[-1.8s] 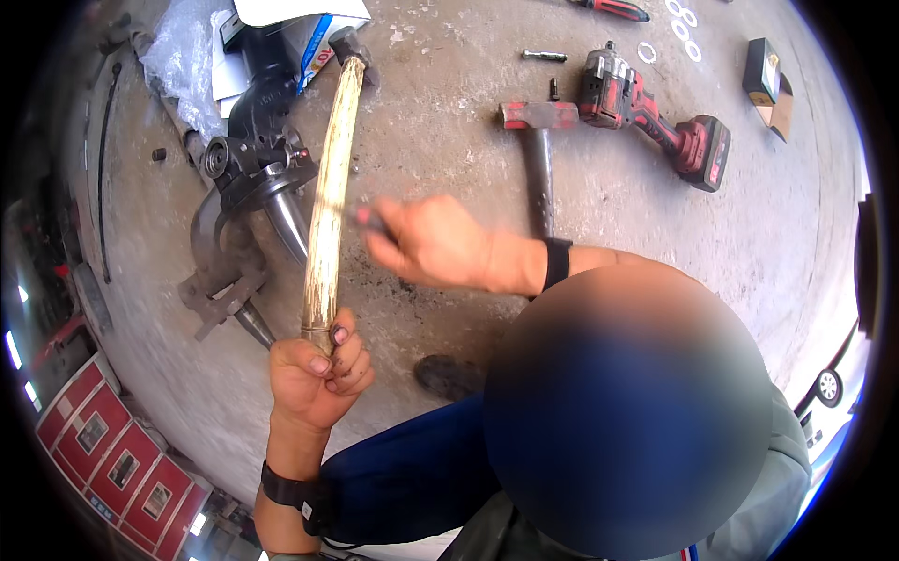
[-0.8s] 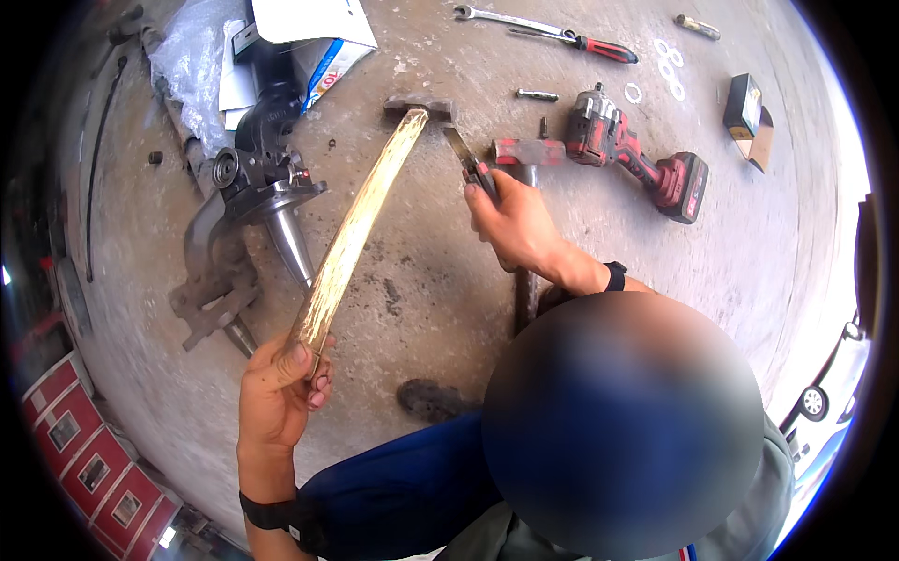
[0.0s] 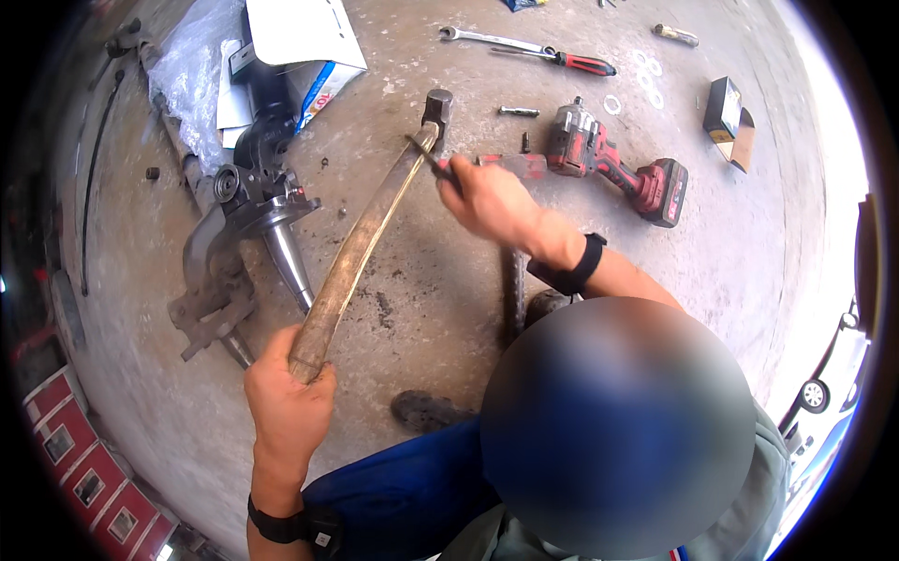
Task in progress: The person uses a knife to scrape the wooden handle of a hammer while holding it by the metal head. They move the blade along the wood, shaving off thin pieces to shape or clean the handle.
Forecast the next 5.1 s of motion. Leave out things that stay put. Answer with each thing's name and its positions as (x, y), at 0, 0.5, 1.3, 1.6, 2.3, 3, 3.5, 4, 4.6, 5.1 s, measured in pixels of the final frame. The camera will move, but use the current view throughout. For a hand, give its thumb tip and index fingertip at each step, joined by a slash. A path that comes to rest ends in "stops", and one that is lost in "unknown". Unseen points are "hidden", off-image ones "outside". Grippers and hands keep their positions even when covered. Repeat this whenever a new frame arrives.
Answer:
wooden-handled hammer: (364, 234) (364, 235) (376, 235) (368, 238) (367, 241) (371, 233) (359, 234) (344, 235) (355, 233) (345, 234)
red and black utility knife: (441, 167) (437, 166) (457, 141) (432, 162) (392, 282) (443, 156) (384, 252) (363, 294) (407, 193) (355, 347)
left hand: (326, 365)/(312, 335) (317, 364)/(305, 331) (320, 372)/(311, 331) (310, 373)/(303, 338) (324, 383)/(310, 340) (323, 372)/(318, 338) (326, 373)/(320, 346) (323, 380)/(320, 358) (329, 372)/(324, 352) (333, 367)/(327, 342)
right hand: (440, 190)/(458, 185) (442, 184)/(461, 181) (465, 157)/(480, 157) (442, 183)/(459, 178) (426, 295)/(430, 280) (445, 172)/(462, 168) (394, 273)/(416, 260) (381, 313)/(399, 294) (408, 215)/(429, 218) (377, 366)/(392, 342)

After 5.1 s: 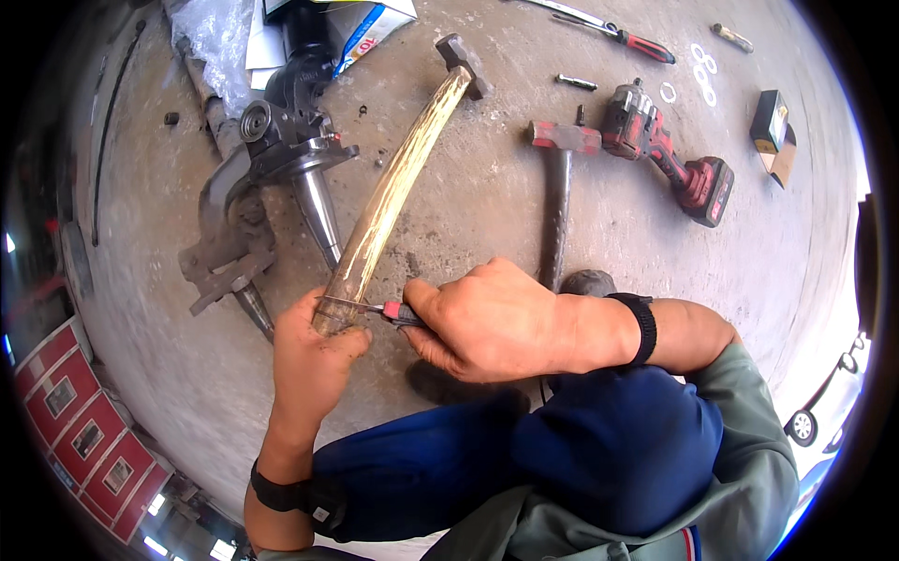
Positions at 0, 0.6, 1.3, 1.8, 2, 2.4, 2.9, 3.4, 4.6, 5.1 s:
wooden-handled hammer: (393, 185) (394, 187) (405, 188) (410, 193) (418, 191) (421, 192) (425, 191) (435, 184) (430, 185) (423, 186)
red and black utility knife: (393, 311) (401, 303) (448, 189) (404, 298) (474, 160) (466, 178) (433, 272) (458, 227) (444, 255) (463, 183)
left hand: (364, 332)/(360, 303) (375, 332)/(371, 308) (384, 330)/(378, 306) (369, 331)/(364, 306) (374, 331)/(366, 306) (370, 329)/(364, 305) (366, 329)/(355, 301) (373, 333)/(355, 314) stops
right hand: (416, 336)/(436, 311) (425, 328)/(445, 304) (449, 211)/(474, 201) (429, 323)/(452, 299) (476, 194)/(501, 194) (473, 205)/(500, 201) (461, 289)/(489, 269) (474, 260)/(505, 248) (464, 280)/(488, 268) (468, 208)/(494, 201)

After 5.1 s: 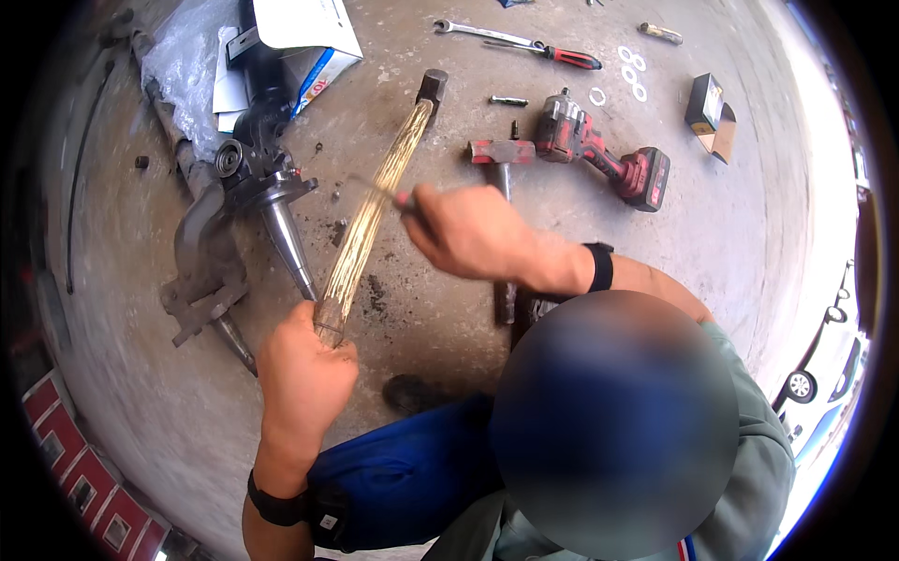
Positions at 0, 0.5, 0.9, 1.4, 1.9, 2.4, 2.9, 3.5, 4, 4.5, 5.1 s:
wooden-handled hammer: (369, 208) (363, 210) (357, 212) (379, 209) (378, 214) (396, 213) (404, 226) (427, 211) (421, 201) (407, 208) (388, 202)
red and black utility knife: (403, 201) (387, 265) (372, 302) (416, 185) (406, 239) (425, 224) (414, 270) (446, 293) (455, 235) (437, 239) (424, 232)
left hand: (333, 343)/(323, 329) (337, 346)/(328, 340) (330, 350)/(326, 345) (337, 346)/(324, 332) (338, 352)/(322, 337) (349, 351)/(333, 337) (368, 351)/(346, 338) (400, 338)/(373, 331) (400, 329)/(374, 324) (393, 326)/(369, 322) (378, 321)/(366, 318)
right hand: (409, 221)/(432, 213) (404, 285)/(424, 271) (395, 317)/(417, 298) (419, 206)/(447, 200) (421, 263)/(450, 250) (435, 251)/(462, 244) (433, 295)/(458, 277) (464, 321)/(490, 302) (469, 268)/(494, 260) (455, 268)/(487, 257) (442, 260)/(472, 251)

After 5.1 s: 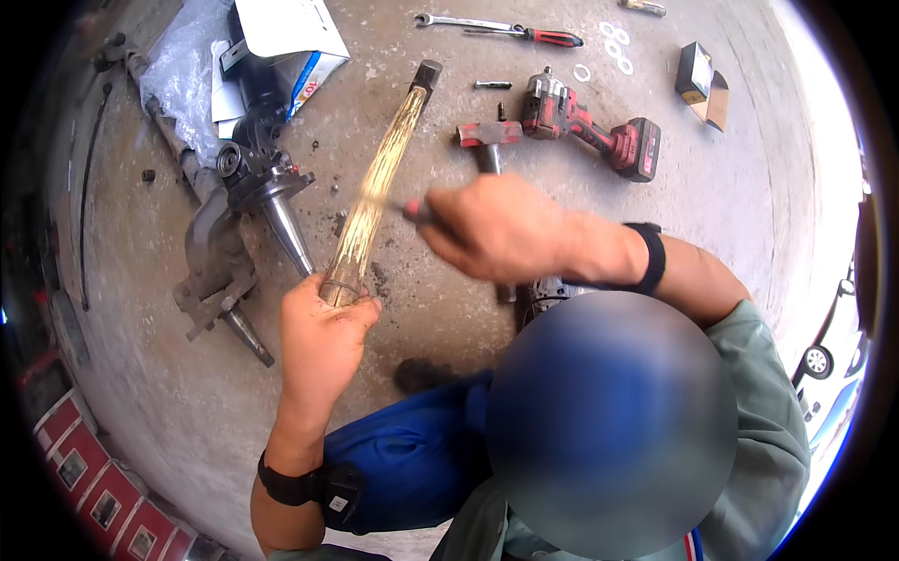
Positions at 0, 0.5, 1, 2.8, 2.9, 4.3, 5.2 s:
wooden-handled hammer: (377, 184) (371, 183) (352, 183) (368, 178) (369, 176) (372, 194) (364, 200)
red and black utility knife: (412, 209) (396, 232) (394, 185) (416, 103) (419, 105) (428, 133) (434, 102)
left hand: (373, 295)/(363, 293) (370, 302)/(362, 295) (353, 301)/(350, 296) (356, 324)/(345, 309) (358, 324)/(347, 309) (348, 334)/(343, 323) (342, 340)/(337, 328)
right hand: (429, 233)/(459, 224) (412, 256)/(437, 238) (400, 207)/(425, 196) (415, 135)/(426, 132) (418, 134)/(428, 131) (438, 149)/(455, 147) (444, 124)/(458, 122)

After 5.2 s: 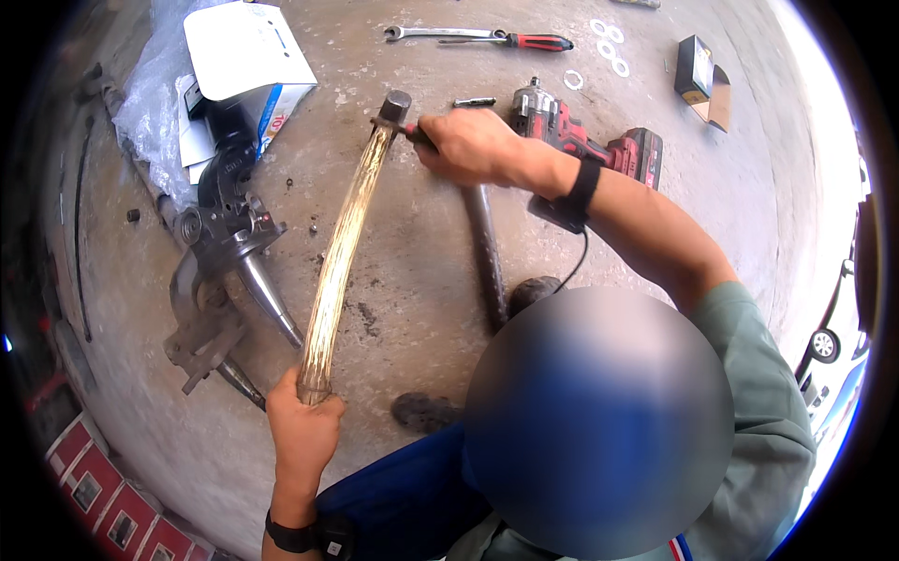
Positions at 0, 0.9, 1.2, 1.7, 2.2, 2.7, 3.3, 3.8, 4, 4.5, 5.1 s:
wooden-handled hammer: (340, 250) (344, 254) (358, 253) (352, 253) (342, 255) (337, 252) (330, 250) (344, 252) (340, 262) (347, 259) (353, 255)
red and black utility knife: (410, 130) (405, 186) (417, 184) (421, 161) (395, 229) (398, 153) (383, 175) (399, 148) (385, 187) (398, 171) (416, 145)
left hand: (330, 397)/(324, 384) (324, 397)/(316, 389) (322, 398)/(313, 389) (325, 402)/(316, 392) (322, 401)/(315, 393) (322, 400)/(317, 391) (322, 405)/(313, 397) (342, 423)/(330, 404) stops
right hand: (422, 155)/(438, 150) (422, 188)/(438, 176) (428, 196)/(442, 186) (423, 198)/(439, 189) (409, 242)/(424, 229) (407, 179)/(425, 172) (400, 173)/(415, 170) (405, 167)/(420, 160) (404, 188)/(420, 179) (409, 193)/(423, 186) (414, 172)/(432, 167)

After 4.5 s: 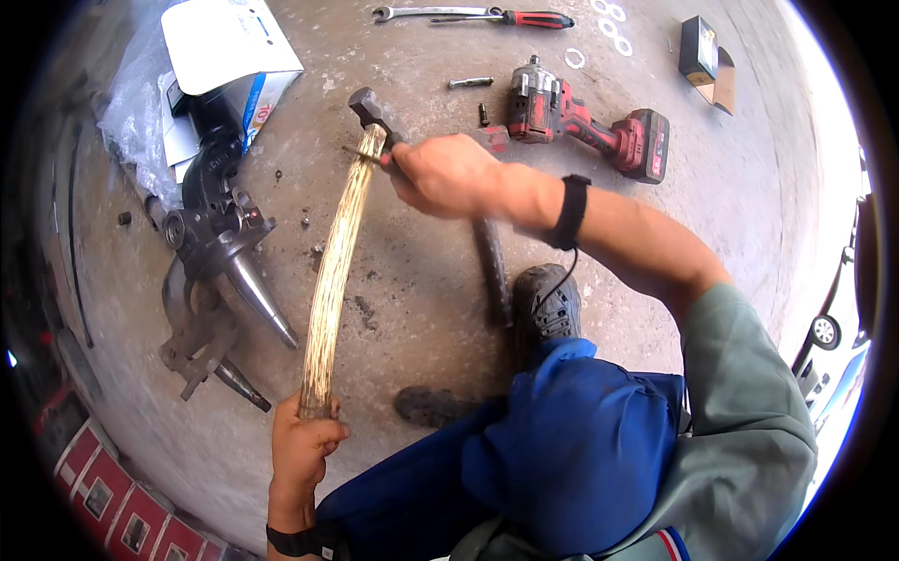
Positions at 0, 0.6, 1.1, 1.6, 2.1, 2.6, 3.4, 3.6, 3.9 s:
wooden-handled hammer: (336, 257) (342, 252) (316, 262) (323, 263) (326, 260) (322, 260) (340, 258) (347, 265) (354, 266)
red and black utility knife: (385, 160) (403, 132) (398, 206) (352, 203) (359, 174) (353, 188) (336, 184) (350, 274) (351, 209)
left hand: (345, 431)/(333, 411) (344, 429)/(332, 408) (324, 433)/(317, 416) (325, 419)/(324, 413) (329, 415)/(329, 408) (328, 414)/(328, 406) (358, 409)/(356, 399) (370, 413)/(369, 405) (378, 412)/(374, 403)
right hand: (398, 183)/(413, 174) (403, 160)/(422, 153) (413, 212)/(429, 199) (372, 193)/(385, 184) (375, 191)/(388, 184) (371, 191)/(389, 189) (365, 204)/(381, 208) (376, 246)/(391, 248) (388, 215)/(394, 216)

